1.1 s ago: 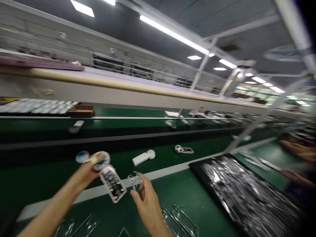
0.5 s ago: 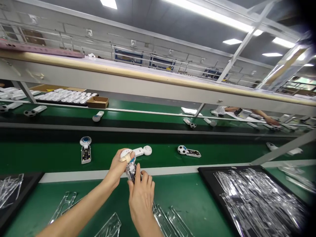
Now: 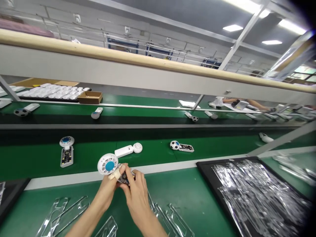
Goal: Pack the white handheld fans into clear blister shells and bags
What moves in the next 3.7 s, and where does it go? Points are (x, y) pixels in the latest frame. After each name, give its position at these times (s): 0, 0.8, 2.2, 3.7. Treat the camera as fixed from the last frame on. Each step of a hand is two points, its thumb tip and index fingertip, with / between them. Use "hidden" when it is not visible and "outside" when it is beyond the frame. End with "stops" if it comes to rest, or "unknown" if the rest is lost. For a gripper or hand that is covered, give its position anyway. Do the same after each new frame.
white handheld fan with blue center: (115, 170) hidden (59, 153) hidden
white handheld fan with blue center: (128, 150) (128, 150) (140, 160) (105, 141)
soccer-pattern handheld fan: (181, 147) (181, 147) (181, 147) (143, 147)
clear plastic shell: (125, 177) hidden (61, 159) hidden
clear plastic shell: hidden (142, 194) (140, 171) hidden
right hand: (127, 180)/(128, 164) (142, 192)/(138, 184) (141, 176)/(146, 159) (184, 189)/(177, 183)

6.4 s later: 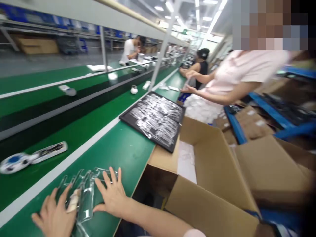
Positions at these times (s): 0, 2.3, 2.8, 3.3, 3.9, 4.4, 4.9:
bunch of bagged clear shells: hidden (176, 157) (200, 139) (132, 153) (123, 151) (121, 154) (120, 151)
left hand: (71, 197)/(67, 190) (184, 150)/(181, 151) (207, 141)/(198, 136) (124, 158)/(134, 144) (102, 154)/(105, 140) (103, 150)/(106, 149) (96, 149)/(101, 154)

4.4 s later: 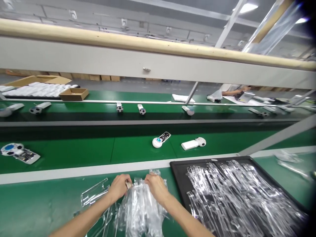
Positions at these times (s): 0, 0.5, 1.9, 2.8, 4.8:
bunch of bagged clear shells: (141, 207) (133, 219) (140, 212) (136, 215) (136, 215)
bunch of empty clear bags: hidden hidden (126, 198) outside hidden
left hand: (128, 185)/(131, 187) (115, 198)/(115, 208) (127, 187)/(129, 188) (87, 228)/(85, 230) unknown
right hand: (149, 181)/(145, 185) (144, 201)/(141, 210) (157, 176)/(154, 171) (150, 194)/(147, 199) (79, 182)/(84, 182)

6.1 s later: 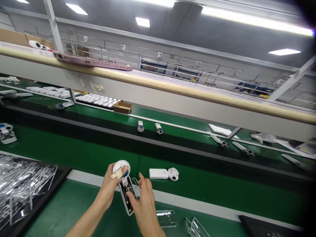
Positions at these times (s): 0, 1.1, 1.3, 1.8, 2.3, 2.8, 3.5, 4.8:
white handheld fan with blue center: (124, 184) (120, 207) (118, 215) (103, 181) (91, 154) stops
soccer-pattern handheld fan: (164, 174) (164, 174) (164, 174) (164, 174) (131, 165) (168, 201) (168, 197) (154, 168)
clear plastic shell: (135, 191) (148, 222) (148, 224) (111, 182) (92, 160) stops
clear plastic shell: hidden (174, 225) (174, 225) (160, 219) (162, 220) (157, 202) (159, 202) hidden
left hand: (126, 164)/(123, 163) (140, 205)/(134, 193) (136, 207)/(133, 198) unknown
right hand: (133, 190)/(138, 173) (164, 192)/(149, 203) (165, 192)/(150, 205) (159, 212)/(161, 206) (167, 218)/(166, 204) (155, 200)/(162, 183) (160, 211)/(162, 189) (150, 195)/(142, 185)

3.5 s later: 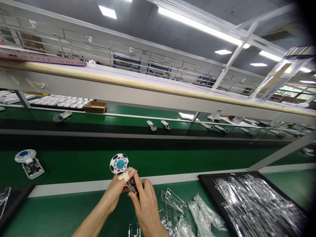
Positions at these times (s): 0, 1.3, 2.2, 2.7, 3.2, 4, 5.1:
soccer-pattern handheld fan: (124, 172) (108, 152) stops
left hand: (135, 170)/(136, 169) (125, 172)/(142, 181) (127, 183)/(136, 189) (125, 199)/(122, 179) (130, 221)/(148, 209) (125, 214)/(101, 187) unknown
right hand: (132, 190)/(134, 173) (122, 180)/(115, 175) (125, 202)/(122, 206) (127, 225)/(127, 224) outside/(123, 226) (119, 233)/(118, 232) (129, 224)/(129, 226)

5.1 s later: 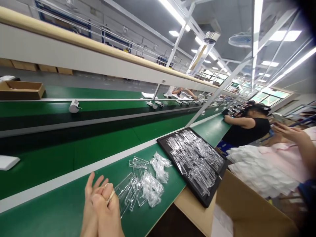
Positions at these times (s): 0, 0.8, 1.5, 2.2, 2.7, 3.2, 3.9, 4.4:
bunch of bagged clear shells: (155, 179) (161, 171) (167, 170) (165, 174) (165, 178) (165, 178) (165, 178) (152, 182)
bunch of empty clear bags: hidden hidden (165, 165) (159, 154) (155, 176) (159, 178) (159, 173) (143, 179)
small clear plastic bag: hidden hidden hidden (170, 163) (164, 170) (169, 161) (160, 158) hidden
right hand: (92, 195)/(94, 196) (161, 152)/(160, 154) (178, 147)/(178, 148) (168, 154)/(166, 155) (166, 161)/(165, 161) (175, 157)/(175, 161) (167, 160)/(165, 161) (156, 186)/(153, 171)

